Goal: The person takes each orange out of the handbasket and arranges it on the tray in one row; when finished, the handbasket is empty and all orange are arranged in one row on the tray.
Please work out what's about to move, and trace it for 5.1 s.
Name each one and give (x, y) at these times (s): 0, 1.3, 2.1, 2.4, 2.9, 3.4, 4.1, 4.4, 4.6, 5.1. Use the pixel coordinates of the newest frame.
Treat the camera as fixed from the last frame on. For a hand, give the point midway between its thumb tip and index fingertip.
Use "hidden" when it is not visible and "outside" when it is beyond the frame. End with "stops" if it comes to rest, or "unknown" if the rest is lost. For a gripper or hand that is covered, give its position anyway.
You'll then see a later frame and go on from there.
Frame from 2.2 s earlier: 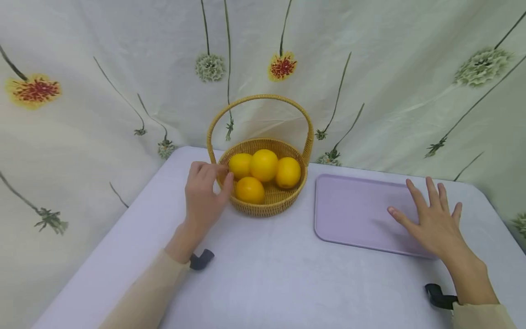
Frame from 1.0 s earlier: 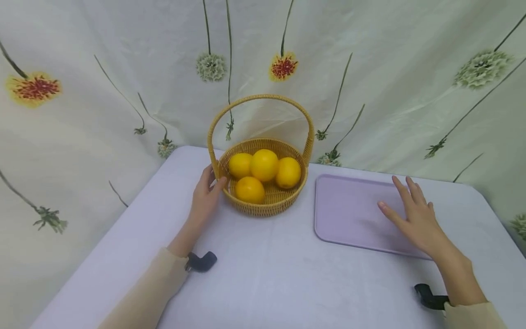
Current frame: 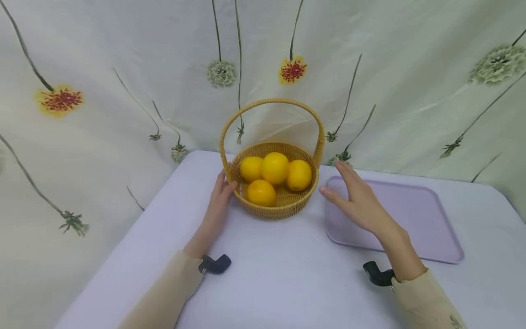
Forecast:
yellow orange: (275, 167) (273, 167) (287, 169) (306, 172) (335, 171) (342, 180) stops
right hand: (318, 175) (262, 162) (273, 166) (291, 169) (321, 167) (333, 174) stops

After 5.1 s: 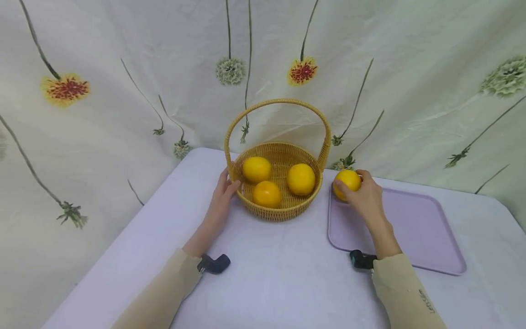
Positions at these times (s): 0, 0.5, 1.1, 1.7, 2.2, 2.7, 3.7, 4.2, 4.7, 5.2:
darker orange: (266, 195) (266, 195) (266, 195) (266, 195) (266, 195) (266, 195) (266, 195) (265, 194) (268, 188) (291, 185)
right hand: (337, 176) (339, 177) (336, 177) (335, 177) (334, 170) (315, 167) (258, 184) (252, 190) (255, 183) (277, 178)

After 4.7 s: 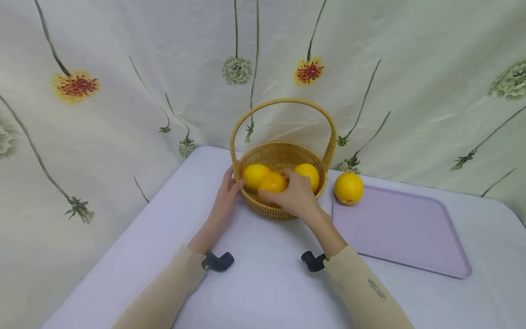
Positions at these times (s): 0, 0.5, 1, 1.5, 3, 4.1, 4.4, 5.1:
darker orange: (273, 187) (296, 184) (338, 184) (374, 181) (378, 190) stops
right hand: (260, 182) (282, 178) (325, 176) (363, 171) (372, 182) (376, 166) (365, 159) (307, 164)

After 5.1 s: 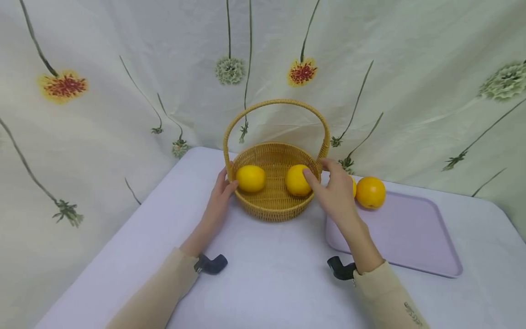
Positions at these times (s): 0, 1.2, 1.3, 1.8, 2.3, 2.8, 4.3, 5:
yellow orange: (251, 178) (250, 179) (251, 182) (250, 182) (252, 182) (269, 179) (394, 172) (402, 193)
right hand: (301, 165) (243, 177) (244, 179) (240, 179) (240, 179) (255, 177) (385, 164) (394, 187)

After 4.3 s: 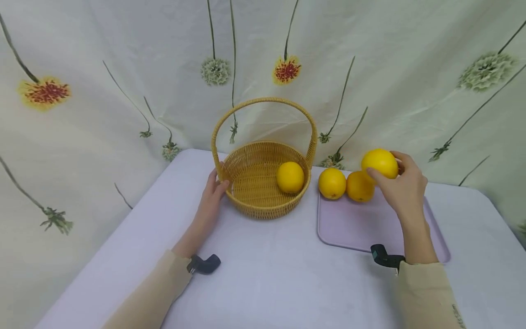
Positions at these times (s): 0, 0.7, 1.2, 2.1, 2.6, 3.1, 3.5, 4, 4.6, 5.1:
yellow orange: (380, 165) (389, 186) stops
yellow orange: (289, 177) (289, 177) (289, 177) (289, 177) (289, 177) (289, 177) (289, 177) (289, 177) (285, 176) (270, 180)
right hand: (371, 158) (382, 180) (386, 179) (384, 178) (379, 163) (341, 159) (320, 165) (283, 168) (269, 165) (258, 176)

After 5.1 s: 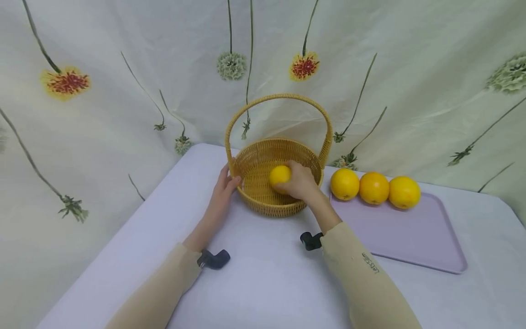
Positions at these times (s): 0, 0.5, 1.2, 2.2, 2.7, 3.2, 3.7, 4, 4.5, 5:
yellow orange: (281, 178) (281, 175) (316, 171) (405, 170) (430, 178) (444, 189) (438, 199) stops
right hand: (269, 174) (268, 171) (301, 168) (392, 161) (421, 170) (436, 181) (432, 193) (432, 193) (434, 189) (434, 186)

